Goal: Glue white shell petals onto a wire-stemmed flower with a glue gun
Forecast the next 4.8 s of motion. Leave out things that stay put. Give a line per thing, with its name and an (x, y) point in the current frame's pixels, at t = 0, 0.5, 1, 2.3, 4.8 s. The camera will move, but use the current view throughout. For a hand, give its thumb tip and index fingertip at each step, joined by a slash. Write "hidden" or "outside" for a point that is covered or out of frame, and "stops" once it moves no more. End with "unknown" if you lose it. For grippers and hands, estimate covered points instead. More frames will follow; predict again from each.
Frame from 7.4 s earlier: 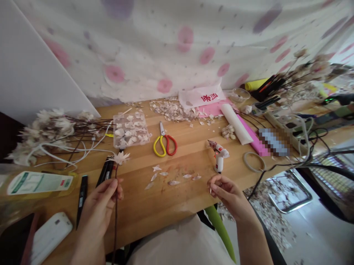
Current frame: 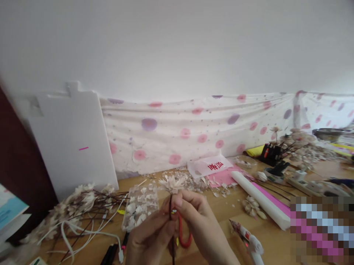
white shell flower on a brown stem: (171, 202) (172, 207) (170, 206) (160, 210) outside
right hand: (172, 198)/(171, 220) (171, 195)/(170, 220) (171, 193)/(170, 220) (162, 200)/(160, 201) unknown

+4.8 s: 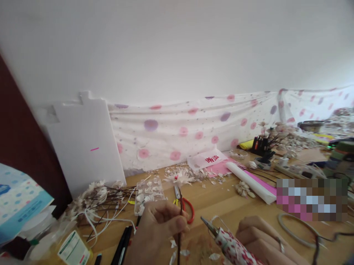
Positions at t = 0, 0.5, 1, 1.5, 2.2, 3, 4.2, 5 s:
white shell flower on a brown stem: (181, 202) (195, 212) (196, 212) (193, 210) (195, 211) (170, 197) (159, 191) (145, 189)
white and red glue gun: hidden hidden hidden (235, 236) (235, 242) (220, 212) (237, 217) (237, 217)
left hand: (191, 221)/(183, 220) (203, 232)/(191, 237) (204, 234)/(193, 237) (201, 231)/(187, 235) (201, 230)/(195, 234) (176, 208)/(171, 209) (167, 200)/(161, 200) (152, 202)/(146, 197)

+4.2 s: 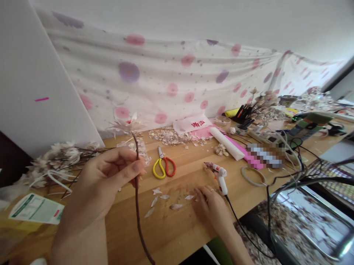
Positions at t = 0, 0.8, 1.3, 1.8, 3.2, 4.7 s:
white shell flower on a brown stem: (137, 151) (116, 148) (118, 149) (130, 149) (155, 146) (157, 145)
white shell petal: (189, 197) (189, 197) (189, 197) (190, 183) (170, 137) (169, 133)
left hand: (148, 161)/(140, 162) (127, 163)/(118, 159) (129, 155)/(121, 158) (140, 160)/(133, 163) (162, 157)/(155, 164) (167, 153)/(155, 162)
right hand: (198, 190)/(195, 197) (193, 192)/(192, 198) (193, 190)/(193, 196) (191, 180)/(195, 185) (173, 131)/(174, 119) (175, 131)/(180, 104)

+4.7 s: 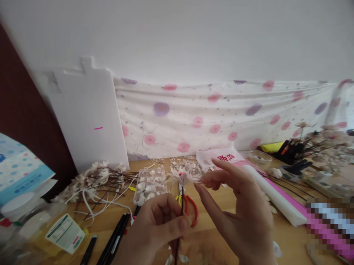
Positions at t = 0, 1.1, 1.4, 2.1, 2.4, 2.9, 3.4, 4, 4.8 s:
white shell flower on a brown stem: (183, 199) (183, 197) (183, 199) (181, 196) (182, 197) (182, 197) (176, 195) (179, 195) (179, 197)
left hand: (195, 217)/(178, 220) (193, 216)/(181, 218) (192, 216)/(182, 221) (189, 213)/(181, 215) (189, 217)/(180, 216) (191, 217)/(180, 215) (182, 216)/(181, 213) (185, 217)/(180, 218) (186, 217)/(181, 218)
right hand: (203, 183)/(212, 161) (203, 181)/(212, 159) (204, 182)/(214, 160) (203, 182)/(210, 162) (204, 181)/(213, 160) (207, 178)/(218, 160) (180, 188)/(175, 204) (179, 178)/(183, 210) (178, 178)/(183, 208)

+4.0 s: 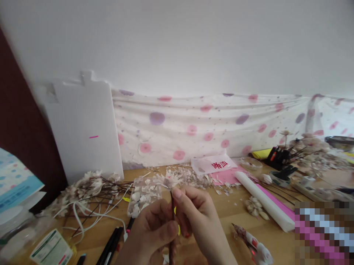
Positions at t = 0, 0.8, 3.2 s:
white shell flower on a brown stem: (172, 202) (172, 204) outside
left hand: (178, 224)/(174, 226) (179, 223)/(175, 226) outside
right hand: (172, 186)/(176, 217) (171, 186)/(176, 215) outside

